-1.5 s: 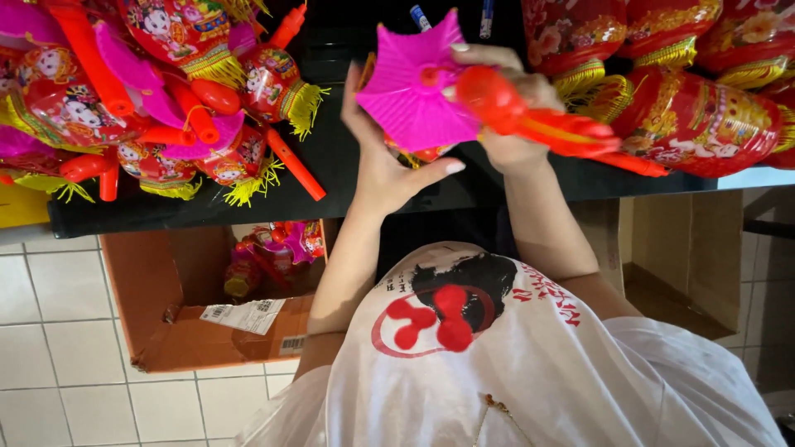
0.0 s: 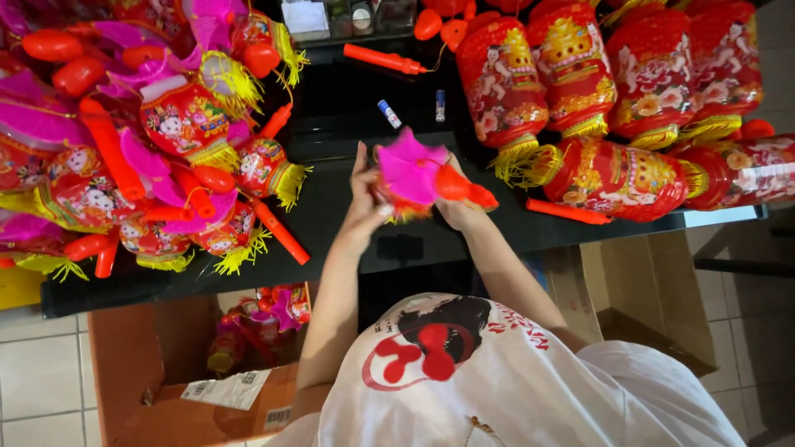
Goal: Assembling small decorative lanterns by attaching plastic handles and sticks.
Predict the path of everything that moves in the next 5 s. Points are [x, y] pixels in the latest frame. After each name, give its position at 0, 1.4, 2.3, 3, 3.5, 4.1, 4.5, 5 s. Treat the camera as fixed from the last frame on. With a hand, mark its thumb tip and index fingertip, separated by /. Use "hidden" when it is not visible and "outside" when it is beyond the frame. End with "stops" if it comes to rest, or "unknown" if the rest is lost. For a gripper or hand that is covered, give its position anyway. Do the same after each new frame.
small red lantern with pink roof: [407, 181] [348, 165] [318, 167] stops
red plastic handle tube: [475, 194] [432, 144] [408, 167] [419, 161] [416, 161] [411, 159] [412, 158] [432, 155]
left hand: [392, 206]/[382, 171] [387, 185]/[347, 170] [391, 159]/[396, 138] [387, 157]/[392, 139] [386, 155]/[392, 139] [384, 154]/[391, 138] [385, 153]/[390, 137] [375, 146]/[384, 142]
right hand: [418, 190]/[428, 167] [442, 159]/[431, 145] [435, 173]/[421, 173] [441, 170]/[441, 147] [450, 163]/[440, 147] [443, 165]/[437, 154] [441, 167]/[435, 155] [452, 162]/[451, 145]

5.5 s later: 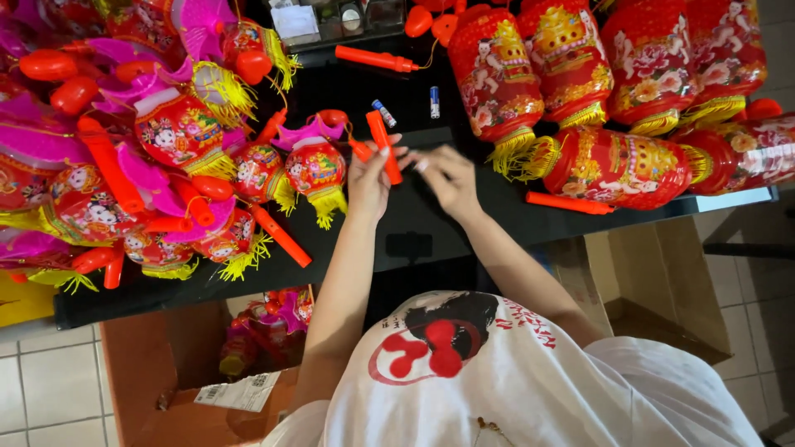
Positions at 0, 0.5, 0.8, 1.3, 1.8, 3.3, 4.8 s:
red plastic handle tube: [384, 148] [385, 154] [389, 152] [390, 156] [384, 156] [436, 140] [419, 147]
blue and white battery: [384, 113] [384, 113] [411, 122] hidden hidden hidden hidden
blue and white battery: [434, 102] [434, 102] [434, 102] [423, 105] [412, 109] hidden hidden
left hand: [387, 151]/[381, 146] [369, 145]/[379, 154] [374, 142]/[380, 152] [378, 144]/[379, 160] [373, 142]/[378, 161] [389, 130]/[396, 116] [396, 127]/[392, 110]
right hand: [417, 164]/[411, 153] [395, 124]/[394, 116] [422, 121]/[418, 106] [414, 103]/[413, 81] [415, 113]/[415, 85] [436, 136]/[423, 131] [420, 151]/[422, 141]

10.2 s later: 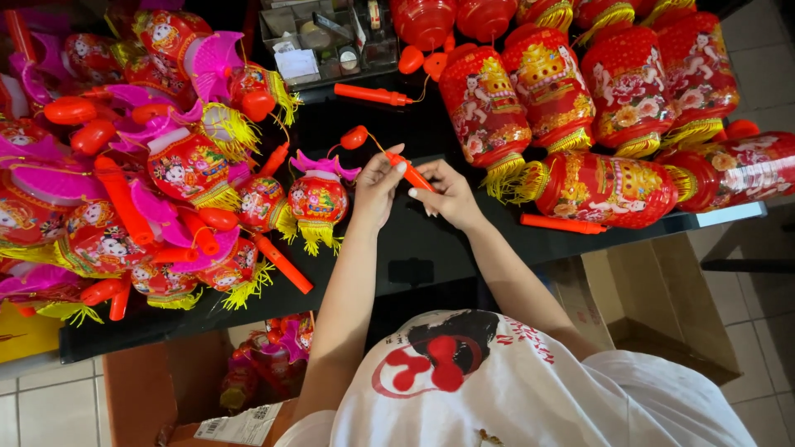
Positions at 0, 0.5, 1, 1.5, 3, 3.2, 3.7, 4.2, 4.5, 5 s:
small red lantern with pink roof: [317, 197] [317, 197] [317, 197] [317, 197] [317, 197] [317, 197] [317, 197] [317, 197] [317, 197] [352, 184]
red plastic handle tube: [417, 180] [425, 192] [421, 186] [419, 184] [428, 194] [431, 196] [432, 195] [431, 190] [440, 186] [445, 183]
left hand: [403, 165]/[399, 146] [411, 170]/[408, 148] [407, 169]/[404, 148] [406, 168]/[402, 148] [409, 179]/[411, 154] [412, 181]/[414, 157] [412, 180]/[414, 156] [434, 196]/[428, 166] [389, 181]/[367, 148] [379, 200]/[308, 145]
right hand: [414, 191]/[414, 173] [414, 192]/[415, 170] [418, 189]/[415, 174] [413, 193]/[417, 171] [428, 182]/[410, 186] [435, 179]/[414, 181] [431, 176]/[416, 193] [424, 185]/[417, 173] [440, 172]/[424, 160] [444, 169]/[427, 164]

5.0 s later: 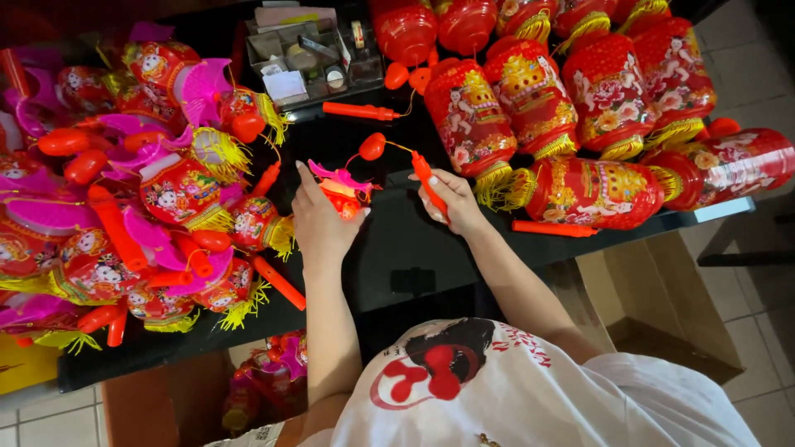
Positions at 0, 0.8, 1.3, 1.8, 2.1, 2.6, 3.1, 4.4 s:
small red lantern with pink roof: [338, 199] [378, 196] [380, 197] [380, 197] [379, 197] [378, 197] [392, 215] [365, 214]
red plastic handle tube: [434, 192] [428, 187] [427, 187] [427, 188] [427, 188] [426, 190] [426, 205] [429, 218]
left hand: [368, 212]/[295, 161] [354, 192]/[368, 181] [356, 196]/[366, 181] [355, 196]/[366, 181] [354, 195]/[366, 180] [353, 197]/[365, 181] [383, 225]/[375, 195] [362, 216]/[350, 207]
right hand: [432, 178]/[415, 175] [428, 177]/[412, 181] [427, 177]/[411, 180] [427, 178]/[410, 180] [426, 179]/[410, 182] [425, 179]/[409, 183] [420, 197]/[411, 188] [422, 202]/[410, 186]

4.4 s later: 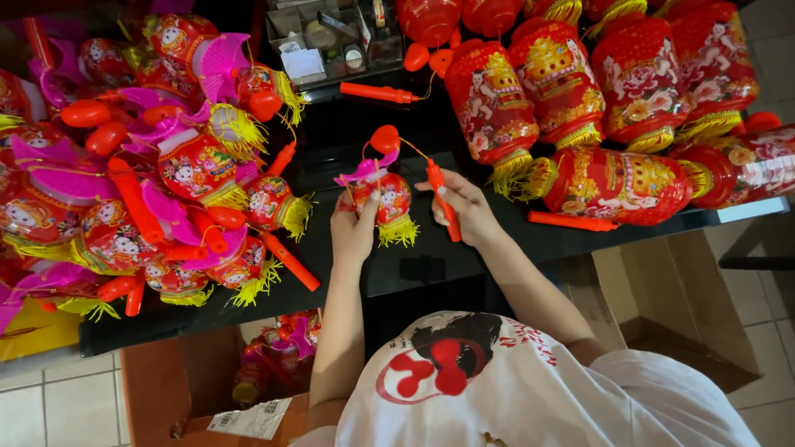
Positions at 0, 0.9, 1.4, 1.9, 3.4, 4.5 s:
small red lantern with pink roof: [383, 197] [346, 192] stops
red plastic handle tube: [446, 206] [447, 186] [433, 179] [426, 173] [427, 164] [423, 166]
left hand: [378, 201]/[366, 191] [431, 176]/[432, 159] [416, 163]/[421, 146] [409, 163]/[413, 147] [388, 155]/[394, 146] [384, 153]/[391, 145]
right hand: [439, 189]/[428, 173] [450, 177]/[439, 156] [435, 184]/[429, 156] [436, 179]/[430, 163] [444, 170]/[444, 154] [441, 176]/[443, 157]

